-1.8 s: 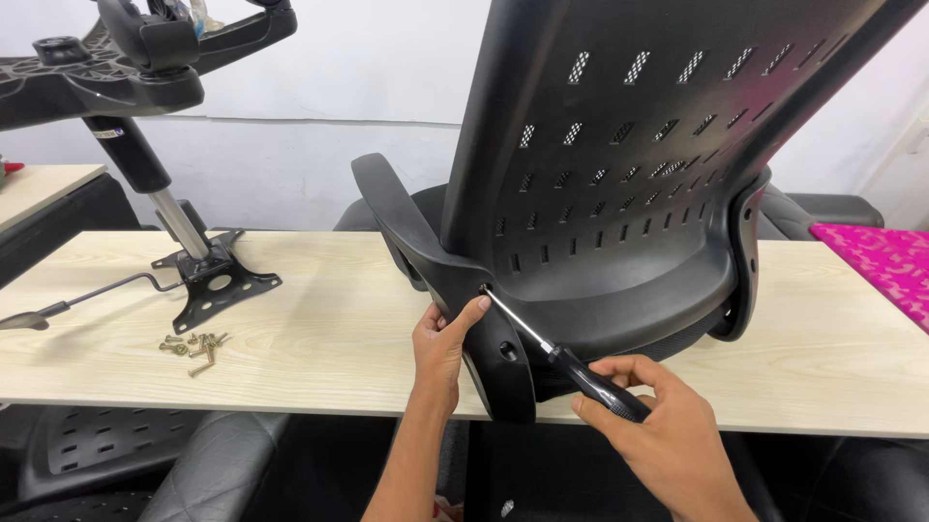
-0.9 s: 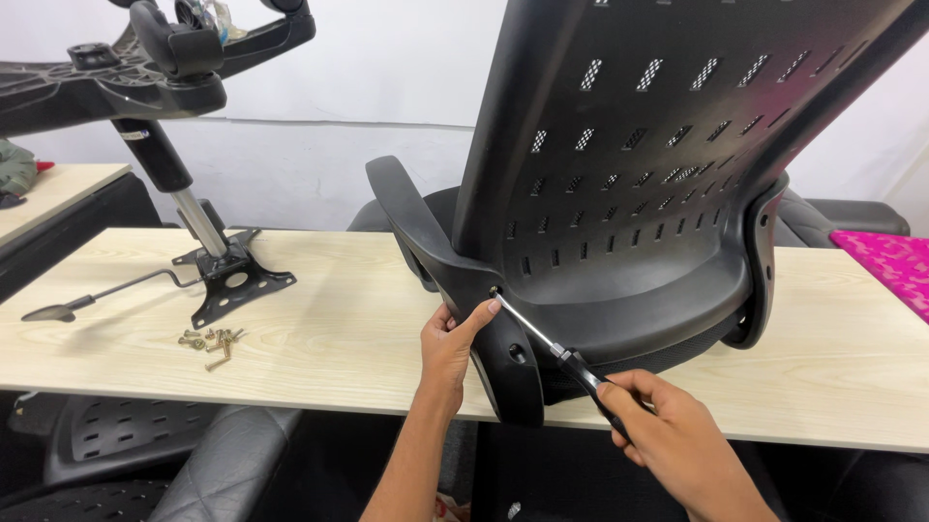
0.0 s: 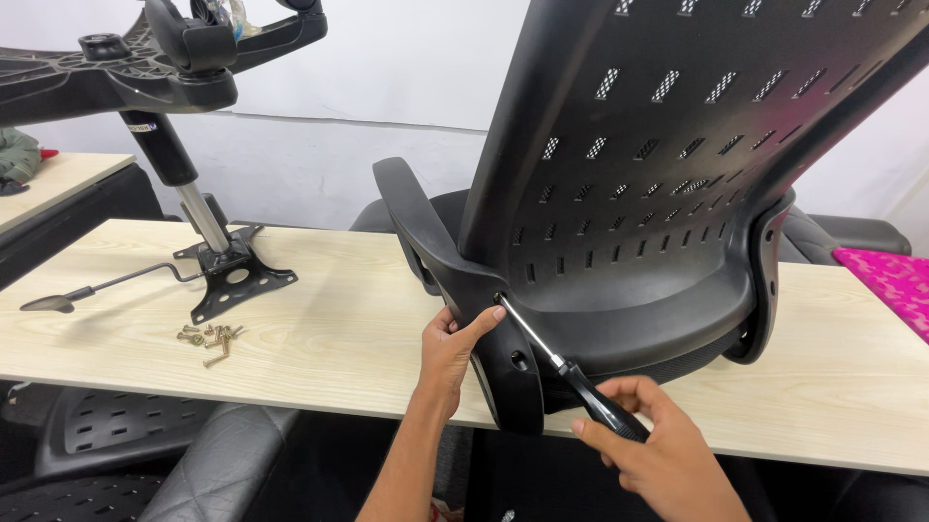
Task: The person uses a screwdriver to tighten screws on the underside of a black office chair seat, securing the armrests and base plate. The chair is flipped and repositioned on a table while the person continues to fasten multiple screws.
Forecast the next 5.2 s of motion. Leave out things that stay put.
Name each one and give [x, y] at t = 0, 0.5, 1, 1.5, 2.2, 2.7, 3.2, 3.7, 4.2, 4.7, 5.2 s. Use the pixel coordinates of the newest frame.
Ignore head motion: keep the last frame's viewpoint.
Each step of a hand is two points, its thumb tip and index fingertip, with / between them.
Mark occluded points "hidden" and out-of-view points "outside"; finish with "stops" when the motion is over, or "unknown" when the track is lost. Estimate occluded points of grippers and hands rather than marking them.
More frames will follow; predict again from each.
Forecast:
black-handled screwdriver: [572, 374] [574, 370] [569, 378] [570, 372] [562, 374] [571, 374] [581, 375] [607, 382] [659, 398] [727, 387] [741, 382]
black office chair seat with backrest and armrests: [640, 202] [640, 202] [640, 202] [640, 202] [640, 202] [640, 202] [640, 202] [640, 202] [640, 202] [635, 206] [565, 192]
small brass screw: [499, 297] [497, 298] [497, 299] [493, 297] [492, 294] [492, 296] [496, 296] [480, 315] hidden hidden hidden
left hand: [501, 314]/[487, 306] [502, 314]/[486, 307] [500, 314]/[484, 307] [497, 312]/[482, 305] [495, 309]/[481, 304] [494, 308]/[479, 304] [502, 306]/[468, 289] [490, 317]/[480, 320] [573, 329]/[579, 332] [593, 336]/[583, 335] [481, 306]/[467, 309]
right hand: [577, 425]/[598, 405] [585, 416]/[602, 392] [594, 401]/[585, 417] [587, 397]/[593, 417] [579, 399]/[577, 411] [578, 413]/[599, 395] [596, 409]/[603, 400] [641, 398]/[614, 435] [649, 422]/[635, 440] [717, 403]/[702, 415] [726, 396]/[714, 405]

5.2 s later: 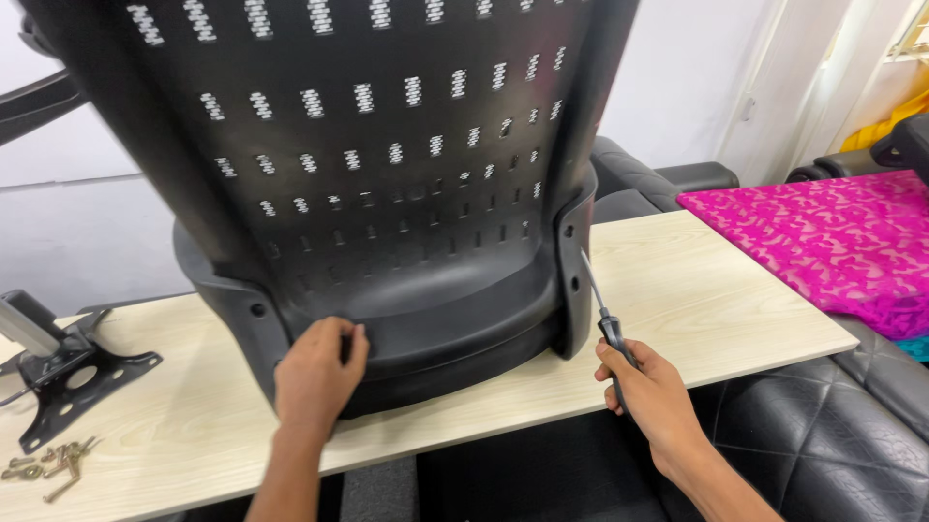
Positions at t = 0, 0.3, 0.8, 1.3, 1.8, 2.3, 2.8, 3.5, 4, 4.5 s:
black-handled screwdriver: [610, 328] [602, 329] [592, 313] [591, 304] [590, 306] [600, 297] [591, 301] [598, 292] stops
black office chair seat with backrest and armrests: [399, 196] [375, 191] [393, 194] stops
left hand: [359, 330]/[346, 337] [332, 311]/[325, 319] [548, 272]/[530, 264] [592, 284]/[541, 259] [595, 276]/[542, 262] [589, 274]/[547, 267] [587, 275]/[547, 266] [589, 273]/[546, 267] [589, 276]/[548, 267] [582, 277]/[546, 262]
right hand: [599, 345]/[596, 354] [595, 340]/[590, 353] [604, 321]/[585, 328] [606, 308]/[574, 312] [599, 306]/[571, 317] [594, 304]/[602, 327] [609, 307]/[597, 316] [621, 304]/[600, 316] [589, 314]/[601, 318] [609, 305]/[598, 296]

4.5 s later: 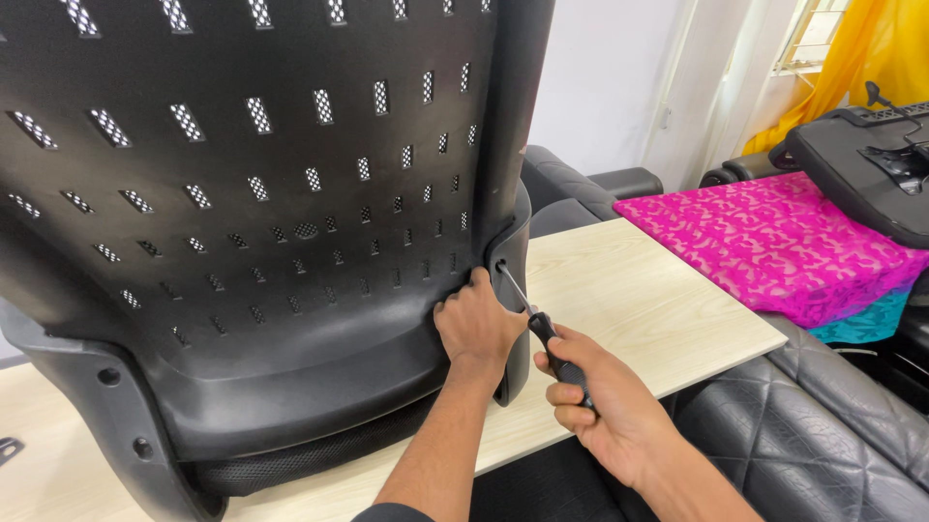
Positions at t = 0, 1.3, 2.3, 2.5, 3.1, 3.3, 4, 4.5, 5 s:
right hand: [559, 343]/[544, 330] [558, 332]/[542, 322] [545, 363]/[561, 331] [589, 335]/[573, 354] [566, 347]/[555, 359] [579, 326]/[560, 336] [575, 328]/[564, 342] [580, 342]/[557, 349] [549, 368]/[557, 320]

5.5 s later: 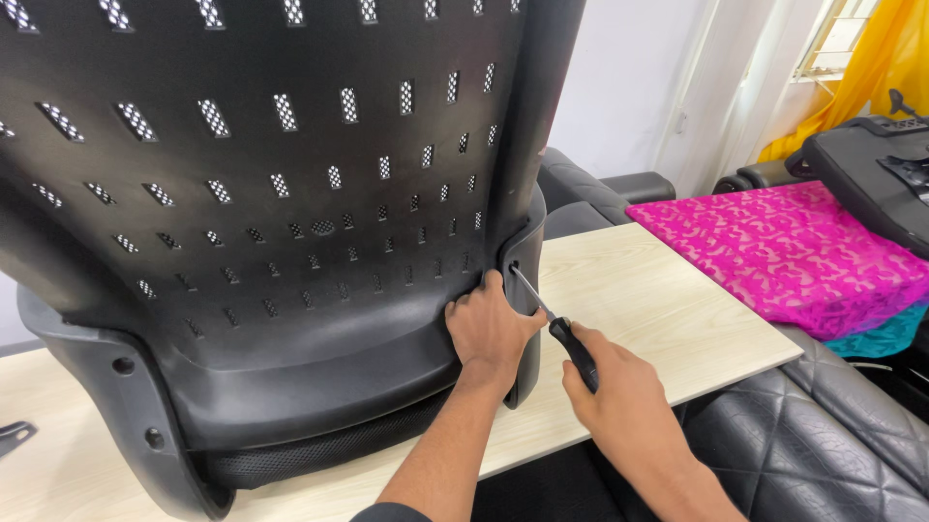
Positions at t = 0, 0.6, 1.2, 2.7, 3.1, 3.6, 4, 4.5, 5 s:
right hand: [562, 365]/[572, 337] [569, 366]/[567, 362] [584, 337]/[576, 340] [581, 350]/[572, 338] [597, 334]/[582, 348] [565, 365]/[573, 335] [593, 327]/[580, 337] [601, 332]/[582, 348] [563, 362]/[577, 334]

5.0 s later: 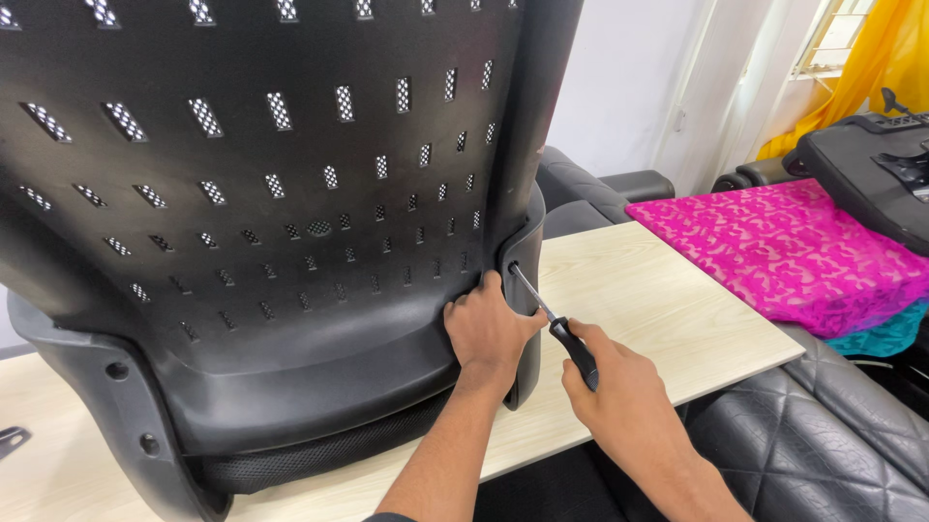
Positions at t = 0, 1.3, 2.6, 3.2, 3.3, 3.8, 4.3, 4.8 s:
right hand: [562, 363]/[576, 335] [583, 344]/[575, 353] [574, 346]/[574, 333] [599, 340]/[590, 356] [602, 337]/[587, 351] [594, 331]/[584, 347] [568, 343]/[571, 336] [559, 364]/[563, 317]

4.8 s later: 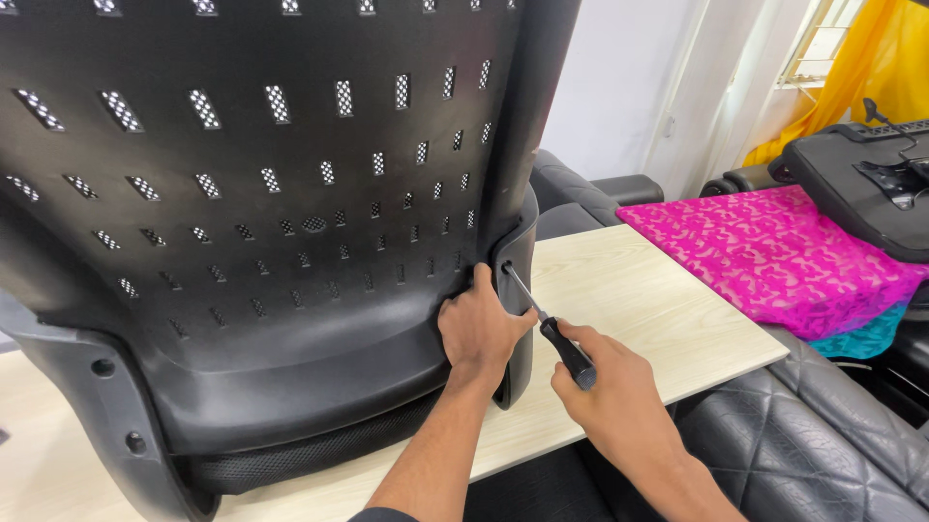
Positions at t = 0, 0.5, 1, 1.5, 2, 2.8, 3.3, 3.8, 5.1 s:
black-handled screwdriver: [550, 329] [558, 325] [556, 324] [557, 322] [559, 324] [559, 331] [568, 318] [558, 326] [559, 330]
right hand: [554, 361]/[559, 316] [576, 347]/[565, 329] [582, 339]/[565, 336] [569, 352]/[571, 311] [577, 341]/[567, 326] [570, 361]/[568, 342] [610, 340]/[591, 344] [570, 368]/[567, 315] [564, 363]/[574, 325]

